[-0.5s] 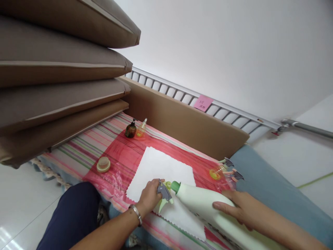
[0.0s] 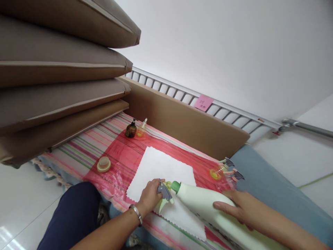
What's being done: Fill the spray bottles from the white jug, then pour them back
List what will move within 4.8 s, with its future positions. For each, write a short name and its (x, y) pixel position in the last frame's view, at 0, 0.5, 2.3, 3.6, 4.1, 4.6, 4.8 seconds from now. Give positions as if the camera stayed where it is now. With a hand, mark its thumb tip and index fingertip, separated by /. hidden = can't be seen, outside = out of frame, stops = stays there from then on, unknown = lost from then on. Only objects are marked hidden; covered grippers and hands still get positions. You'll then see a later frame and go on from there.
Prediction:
white detergent jug with green spout: (217, 212) (217, 213) (220, 197) (207, 179) (214, 178) stops
grey and pale green trigger spray head: (164, 192) (164, 193) (162, 191) (160, 189) (163, 190) (179, 187) (205, 183)
right hand: (215, 200)/(221, 208) (215, 200)/(221, 208) (246, 190)/(239, 199) (199, 185)/(203, 186) (167, 197)/(168, 192) (183, 191)/(181, 194) (208, 189)/(205, 189)

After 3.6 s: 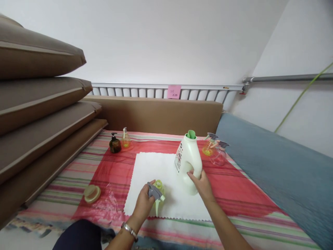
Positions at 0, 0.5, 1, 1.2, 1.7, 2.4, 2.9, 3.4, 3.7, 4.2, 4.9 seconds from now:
clear yellow-green spray bottle: (159, 190) (159, 189) (157, 196) (158, 194) (158, 194) (158, 194) (158, 195) stops
grey and pale green trigger spray head: (155, 192) (157, 193) (165, 184) (182, 171) (184, 165) (163, 176) (162, 179) (166, 179) (164, 180) (162, 179) (162, 177)
left hand: (153, 198)/(155, 181) (154, 197)/(155, 181) (159, 199)/(154, 182) (159, 199)/(154, 182) (158, 199)/(154, 182) (159, 199)/(154, 182) (159, 199)/(154, 182) (159, 199)/(154, 182) (159, 199)/(154, 182) (162, 183)/(161, 180) (162, 183)/(160, 180)
right hand: (189, 171)/(194, 170) (158, 200)/(160, 193) (168, 187)/(169, 190) (183, 175)/(184, 176) (187, 170)/(188, 171) (165, 179)/(167, 182) (165, 183)/(167, 185) (168, 183)/(170, 185) (167, 183)/(168, 186) (167, 183)/(167, 185) (167, 182)/(166, 184)

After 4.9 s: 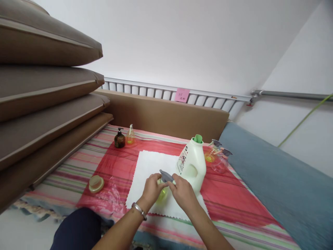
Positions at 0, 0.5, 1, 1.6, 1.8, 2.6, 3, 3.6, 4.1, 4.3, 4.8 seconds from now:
clear yellow-green spray bottle: (162, 194) (160, 195) (160, 195) (159, 194) (160, 194) (160, 194) (159, 193) (160, 195) (158, 189) (159, 188) (171, 186)
grey and pale green trigger spray head: (166, 176) (166, 177) (167, 177) (166, 176) (167, 176) (167, 176) (166, 176) (166, 177) (156, 172) (155, 170) (164, 163)
left hand: (166, 182)/(164, 179) (167, 184)/(167, 180) (167, 185)/(167, 178) (167, 185)/(166, 179) (168, 184)/(165, 176) (168, 185)/(167, 177) (170, 184)/(169, 181) (167, 186)/(168, 180) (161, 179)/(162, 173) (160, 176)/(160, 170) (172, 172)/(171, 163)
right hand: (171, 181)/(171, 183) (171, 182)/(171, 183) (171, 181)/(171, 183) (171, 181)/(171, 183) (171, 181)/(172, 183) (171, 180)/(171, 183) (170, 181)/(170, 182) (171, 182)/(171, 180) (156, 200)/(163, 183) (157, 195)/(164, 180) (171, 192)/(176, 177)

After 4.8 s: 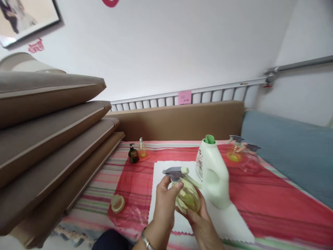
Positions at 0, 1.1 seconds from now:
clear yellow-green spray bottle: (187, 198) (185, 218)
left hand: (183, 182)/(181, 173) (183, 206)/(178, 180)
right hand: (189, 205)/(194, 187) (200, 208)/(175, 215)

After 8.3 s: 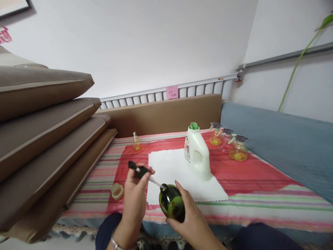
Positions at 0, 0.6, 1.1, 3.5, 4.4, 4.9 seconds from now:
white detergent jug with green spout: (197, 153) (197, 153) (197, 153) hidden (203, 174) (202, 173)
dark green round pump bottle: (172, 203) (171, 180) (165, 175) stops
black pump head with tube: (139, 170) (146, 178) (154, 167) (160, 173) stops
left hand: (148, 172)/(142, 167) (153, 173)/(154, 175) (158, 167)/(160, 163) (164, 175)/(165, 168) stops
right hand: (174, 216)/(176, 182) (171, 187)/(176, 166) (167, 185)/(171, 168) unknown

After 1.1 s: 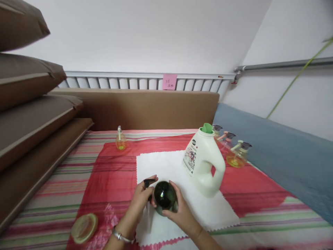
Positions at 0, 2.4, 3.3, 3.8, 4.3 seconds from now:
white detergent jug with green spout: (203, 160) hidden (231, 207) (230, 207) hidden
black pump head with tube: (148, 184) (157, 194) stops
left hand: (156, 186)/(157, 177) (165, 201)/(164, 186) (166, 202)/(165, 186) stops

